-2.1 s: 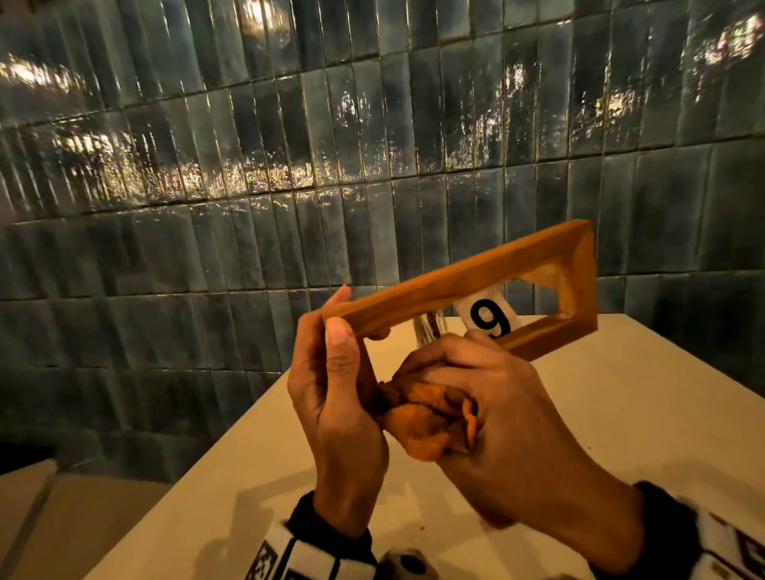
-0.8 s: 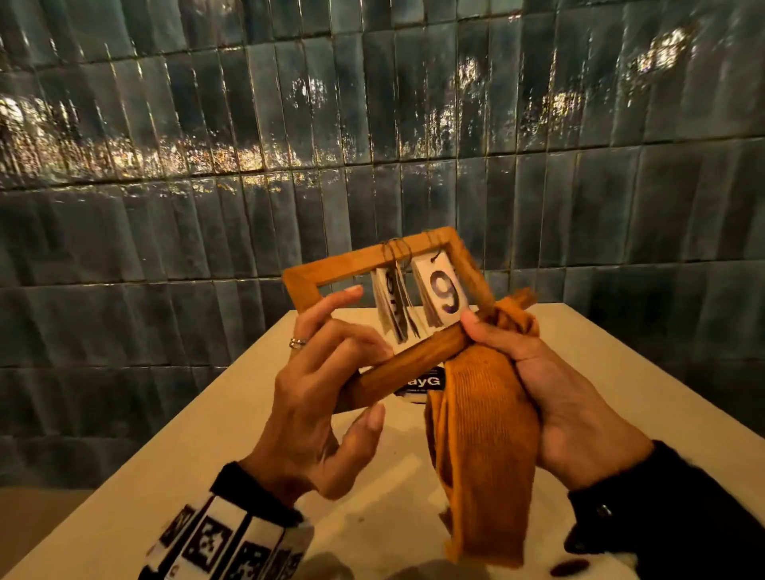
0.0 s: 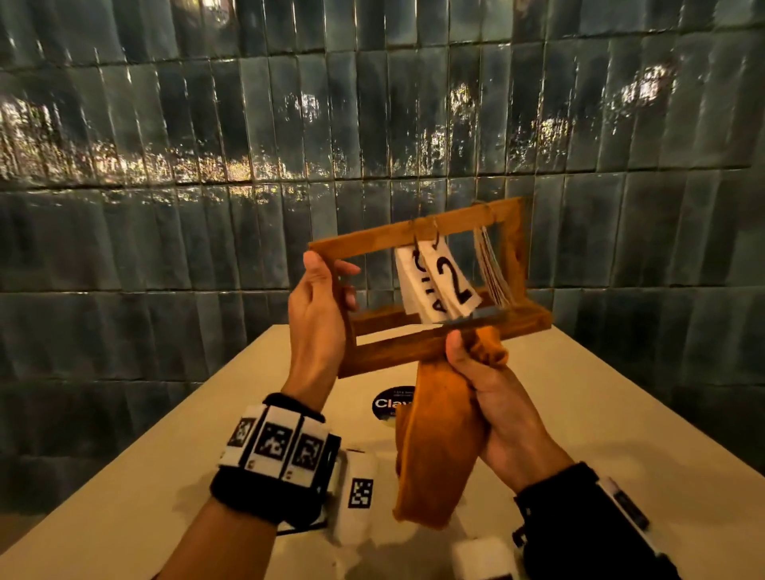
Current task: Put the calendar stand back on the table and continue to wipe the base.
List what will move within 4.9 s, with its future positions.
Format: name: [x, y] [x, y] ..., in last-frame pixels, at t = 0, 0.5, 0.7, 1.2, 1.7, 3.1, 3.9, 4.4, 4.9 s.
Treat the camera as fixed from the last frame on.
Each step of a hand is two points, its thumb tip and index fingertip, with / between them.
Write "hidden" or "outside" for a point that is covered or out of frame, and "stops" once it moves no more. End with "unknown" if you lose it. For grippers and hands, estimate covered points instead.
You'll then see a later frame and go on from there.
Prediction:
wooden flip calendar stand: [424, 287] [396, 289] [396, 296] [394, 285] [367, 280] [377, 307] [365, 310] hidden hidden
orange cleaning cloth: [440, 428] [534, 396] [556, 316] [450, 260] [595, 300] [548, 322] [544, 334] hidden hidden
left hand: [310, 250]/[361, 268] [282, 240]/[330, 268] [291, 246]/[335, 277] [293, 240]/[338, 276] [241, 232]/[290, 266] [269, 220]/[299, 277] [268, 232]/[295, 284] unknown
right hand: [438, 337]/[431, 333] [521, 320]/[522, 320] [542, 239]/[550, 228] [427, 247]/[414, 239] [563, 236]/[555, 235] [490, 279]/[491, 228] [522, 265]/[515, 264] unknown

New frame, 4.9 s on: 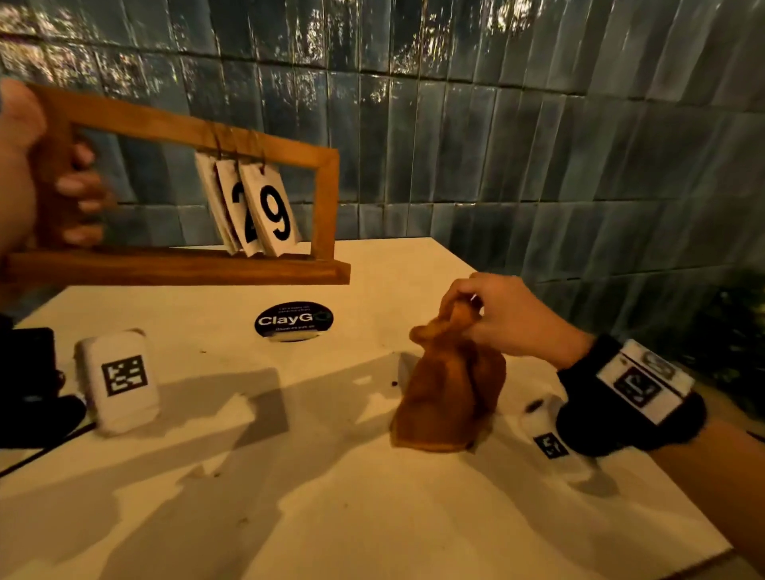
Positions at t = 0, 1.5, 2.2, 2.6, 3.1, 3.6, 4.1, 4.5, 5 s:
wooden flip calendar stand: hidden [202, 180] [233, 193] [241, 200] [273, 206] [267, 209] [261, 210] [269, 216] [215, 195]
orange cleaning cloth: hidden [427, 366] [429, 263] [422, 268] [445, 242] [425, 254] [406, 240] [398, 243] [378, 194]

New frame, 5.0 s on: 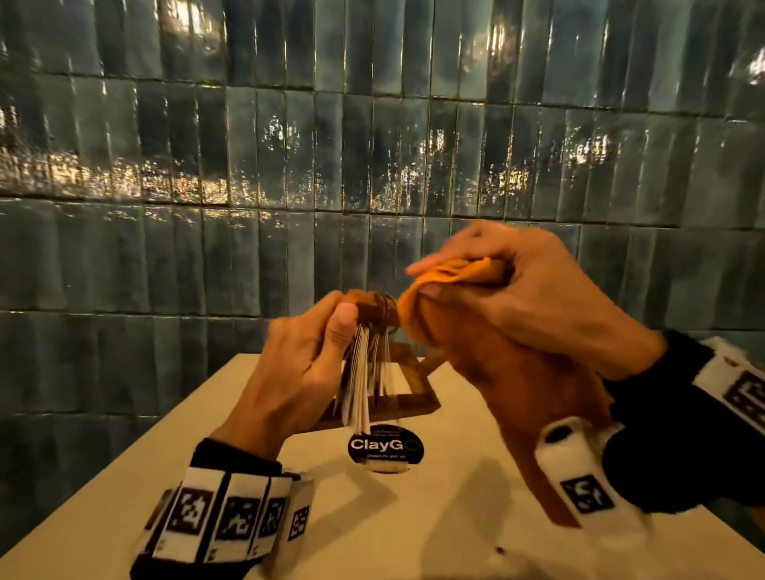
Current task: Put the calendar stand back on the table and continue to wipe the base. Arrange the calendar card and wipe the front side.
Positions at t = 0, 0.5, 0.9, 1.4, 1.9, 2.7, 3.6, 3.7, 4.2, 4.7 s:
wooden flip calendar stand: [373, 365] [415, 371] [432, 367] [407, 342] [386, 338] [351, 322] [520, 557] outside outside outside
orange cleaning cloth: [516, 380] [527, 404] [552, 418] [561, 398] [566, 394] [571, 429] outside outside outside outside
left hand: [354, 303]/[373, 325] [371, 311]/[381, 347] [338, 301]/[358, 336] [275, 274]/[317, 324] [261, 269]/[306, 319] [213, 263]/[259, 310] [388, 473]/[418, 518] [423, 536]/[424, 544] [561, 519]/[513, 454] [618, 525]/[567, 492]
right hand: [418, 285]/[409, 257] [455, 335]/[434, 324] [501, 317]/[487, 306] [536, 255]/[544, 260] [500, 255]/[507, 248] [498, 320]/[494, 321] [616, 511]/[624, 484] [620, 568]/[646, 546] [598, 561]/[554, 499] [597, 571]/[576, 524]

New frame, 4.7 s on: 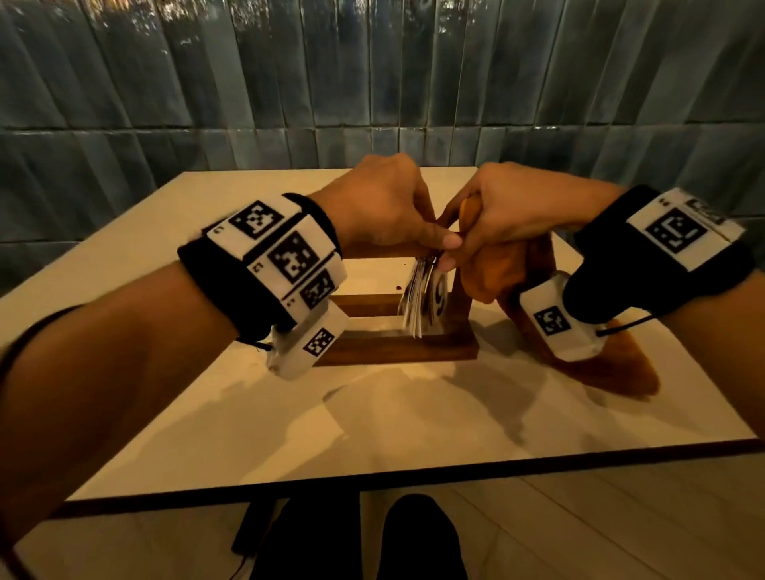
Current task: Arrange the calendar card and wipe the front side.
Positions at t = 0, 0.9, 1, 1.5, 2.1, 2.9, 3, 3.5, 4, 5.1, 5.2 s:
wooden flip calendar stand: [377, 299] [377, 299] [377, 299] [377, 299] [371, 301] [372, 301] [371, 301] [370, 301] [374, 301] [360, 282] [359, 282]
orange cleaning cloth: [538, 281] [535, 300] [531, 297] [528, 299] [519, 295] [517, 298] [518, 297] [518, 298] [518, 300] [515, 281] [513, 280]
left hand: [463, 233]/[438, 223] [334, 235]/[333, 221] [378, 237]/[376, 214] [407, 246]/[410, 228] [297, 277]/[311, 270] [312, 271]/[332, 251] [313, 270]/[334, 249] [317, 238]/[323, 233] [287, 231]/[271, 231] [341, 292]/[350, 280] [344, 295]/[351, 283]
right hand: [432, 260]/[432, 239] [453, 258]/[437, 235] [448, 256]/[435, 237] [433, 248]/[441, 237] [434, 252]/[444, 233] [434, 249]/[448, 232] [434, 250]/[445, 232] [433, 249]/[446, 231] [435, 249]/[445, 231] [428, 243]/[412, 221] [423, 248]/[411, 223]

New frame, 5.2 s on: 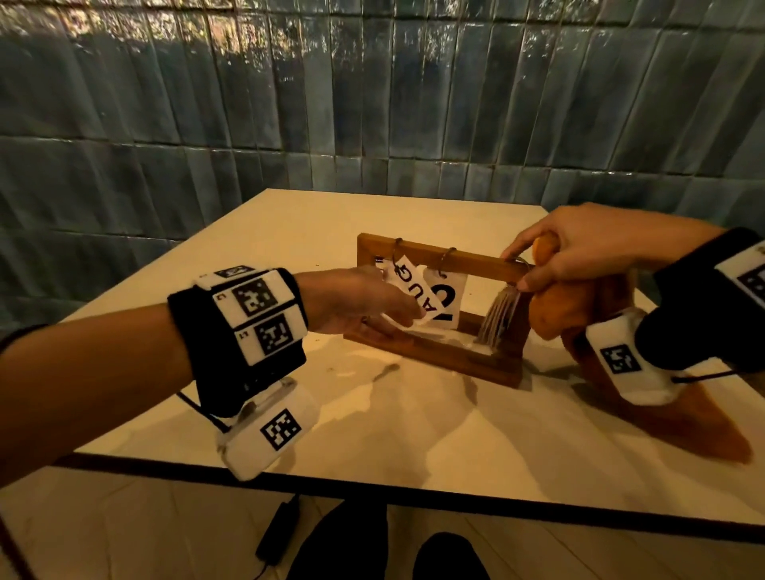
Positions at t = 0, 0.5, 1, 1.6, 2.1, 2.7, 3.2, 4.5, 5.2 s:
wooden flip calendar stand: [440, 307] [434, 309] [428, 308] [422, 308] [420, 309] [425, 312] [421, 311] [413, 304] [415, 303]
orange cleaning cloth: [598, 325] [521, 317] [501, 324] [447, 321] [462, 320] [452, 331] [485, 310] [407, 314] [403, 308]
left hand: [425, 318]/[429, 308] [396, 282]/[391, 287] [395, 289]/[388, 286] [385, 292]/[377, 290] [384, 291]/[374, 287] [385, 298]/[378, 295] [378, 292]/[372, 291] [376, 284]/[377, 276] [375, 288]/[380, 277]
right hand: [507, 283]/[493, 257] [429, 252]/[431, 245] [439, 286]/[435, 269] [378, 273]/[383, 265] [402, 273]/[405, 259] [377, 275]/[369, 248] [435, 241]/[441, 244] [374, 296]/[354, 266] [365, 293]/[347, 262]

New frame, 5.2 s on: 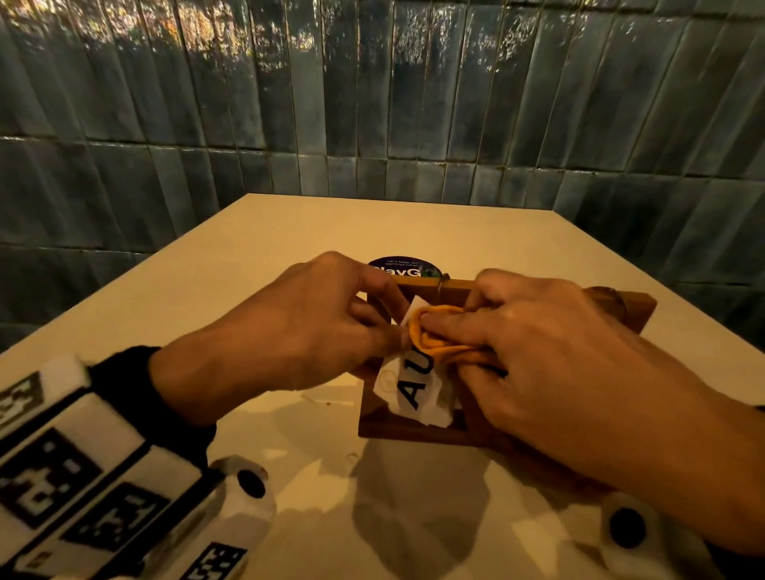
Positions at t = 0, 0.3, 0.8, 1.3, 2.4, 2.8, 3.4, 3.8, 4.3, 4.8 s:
wooden flip calendar stand: [490, 364] [491, 364] [505, 380] [505, 380] [505, 380] [505, 380] [481, 363] stops
orange cleaning cloth: [478, 377] [490, 400] [656, 375] [726, 368] [732, 502] [632, 468] [649, 522] [653, 520] [626, 511] [554, 474]
left hand: [423, 339]/[429, 322] [426, 336]/[428, 319] [433, 324]/[418, 318] [619, 299]/[588, 307] [650, 366]/[627, 338] [379, 321]/[374, 323] [459, 387]/[452, 342] [478, 342]/[455, 323] [424, 315]/[433, 327] [419, 308]/[435, 312]
right hand: [417, 354]/[380, 302] [434, 362]/[423, 337] [639, 262]/[601, 255] [757, 180]/[641, 174] [694, 344]/[636, 357] [552, 307]/[546, 300] [531, 384]/[507, 359] [517, 392]/[521, 386] [489, 366]/[472, 347] [445, 330]/[419, 296]

